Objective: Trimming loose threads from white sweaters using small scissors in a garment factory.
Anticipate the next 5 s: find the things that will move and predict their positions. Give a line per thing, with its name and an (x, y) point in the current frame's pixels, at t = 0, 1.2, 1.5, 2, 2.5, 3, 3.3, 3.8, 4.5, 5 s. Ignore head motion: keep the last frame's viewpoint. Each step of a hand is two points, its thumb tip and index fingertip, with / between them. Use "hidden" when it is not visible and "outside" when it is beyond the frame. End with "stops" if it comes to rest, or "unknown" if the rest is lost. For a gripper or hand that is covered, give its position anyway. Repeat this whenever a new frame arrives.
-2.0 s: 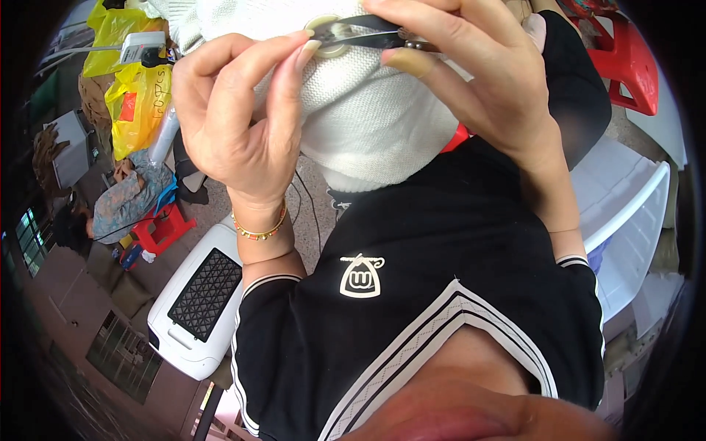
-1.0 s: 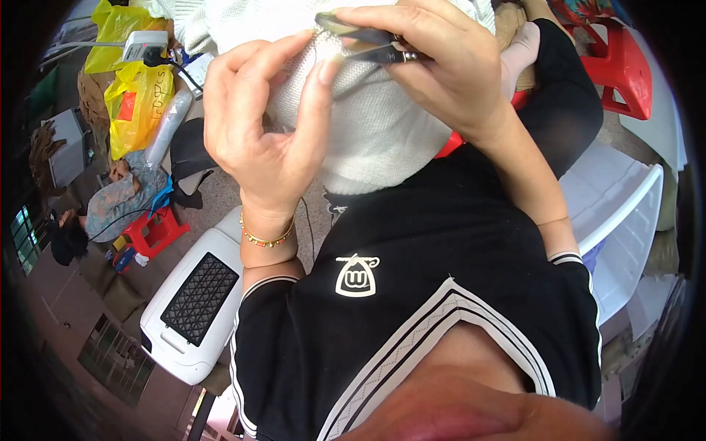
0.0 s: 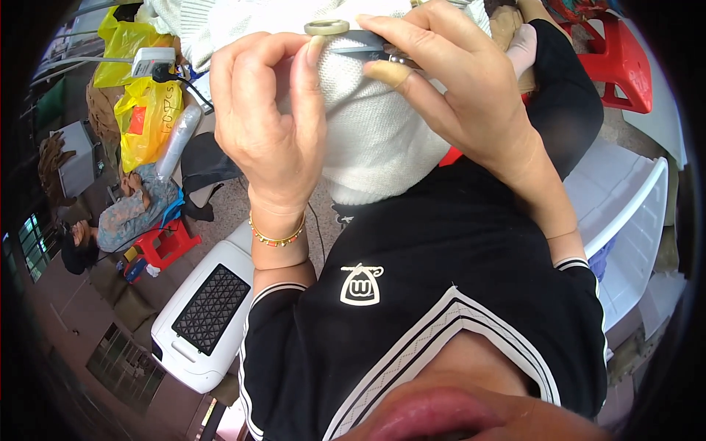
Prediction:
white knit buttoned sweater: (355, 94) (339, 101) (341, 105) (340, 74) (341, 61) (380, 87) (369, 90) (369, 79) stops
small black thread snips: (377, 49) (439, 21) (401, 39) (541, 9) (501, 16) (498, 39) (404, 37) (398, 18) (388, 25) (381, 23)
left hand: (312, 48)/(299, 41) (216, 101)/(208, 79) (270, 134)/(263, 106) (220, 67)/(177, 25) unknown
right hand: (381, 72)/(374, 12) (405, 32)/outside (367, 63)/outside (509, 11)/outside (470, 16)/outside (469, 39)/outside (386, 42)/(367, 3) (376, 26)/outside (384, 41)/outside (380, 44)/(375, 4)

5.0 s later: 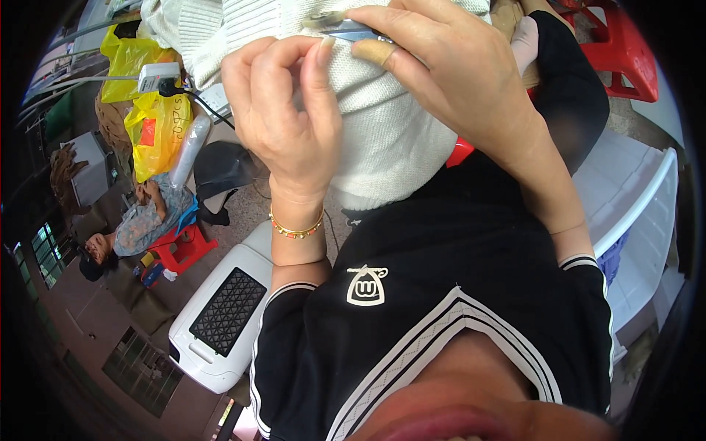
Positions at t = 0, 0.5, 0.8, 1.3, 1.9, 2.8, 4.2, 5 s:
white knit buttoned sweater: (362, 94) (339, 109) (335, 110) (346, 124) (367, 115) (361, 121) (360, 107) (355, 111)
small black thread snips: (370, 33) (395, 30) (403, 36) (396, 80) (399, 79) (377, 64) (376, 67) (363, 70)
left hand: (323, 47)/(309, 45) (189, 119)/(192, 98) (258, 120)/(257, 105) (306, 105)/(288, 67) (305, 96)/(299, 72) (316, 87)/(311, 80) (311, 67)/(297, 63) (338, 86)/(328, 79)
right hand: (370, 54)/(362, 13) (377, 43)/outside (378, 68)/(371, 5) (370, 119)/(346, 43) (373, 85)/(352, 48) (359, 68)/(347, 44) (397, 87)/(384, 36) (392, 62)/(371, 28)

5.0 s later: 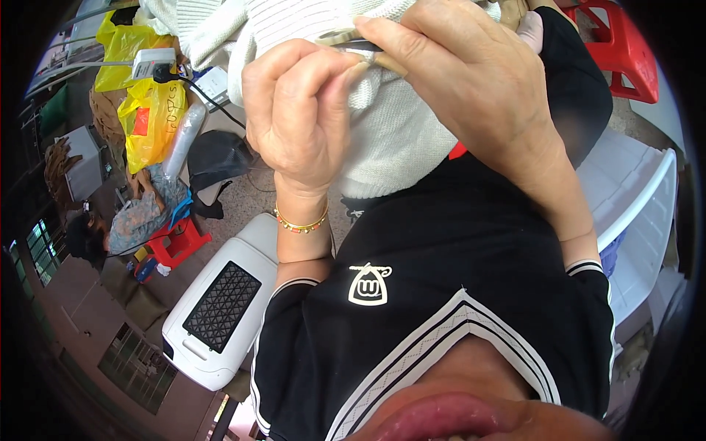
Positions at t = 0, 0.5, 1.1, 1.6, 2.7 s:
white knit buttoned sweater: (364, 88) (360, 97) (370, 95) (343, 99) (346, 87)
small black thread snips: (373, 46) (377, 46) (380, 44) (372, 41) (374, 29)
left hand: (347, 60)/(337, 53) (322, 64)/(304, 55) (333, 67)/(321, 59) (286, 61)/(269, 38) (217, 69)/(219, 63)
right hand: (404, 40)/(383, 5) (397, 75)/(378, 17) (400, 69)/(384, 20) (391, 59)/(385, 12) (391, 55)/(377, 13)

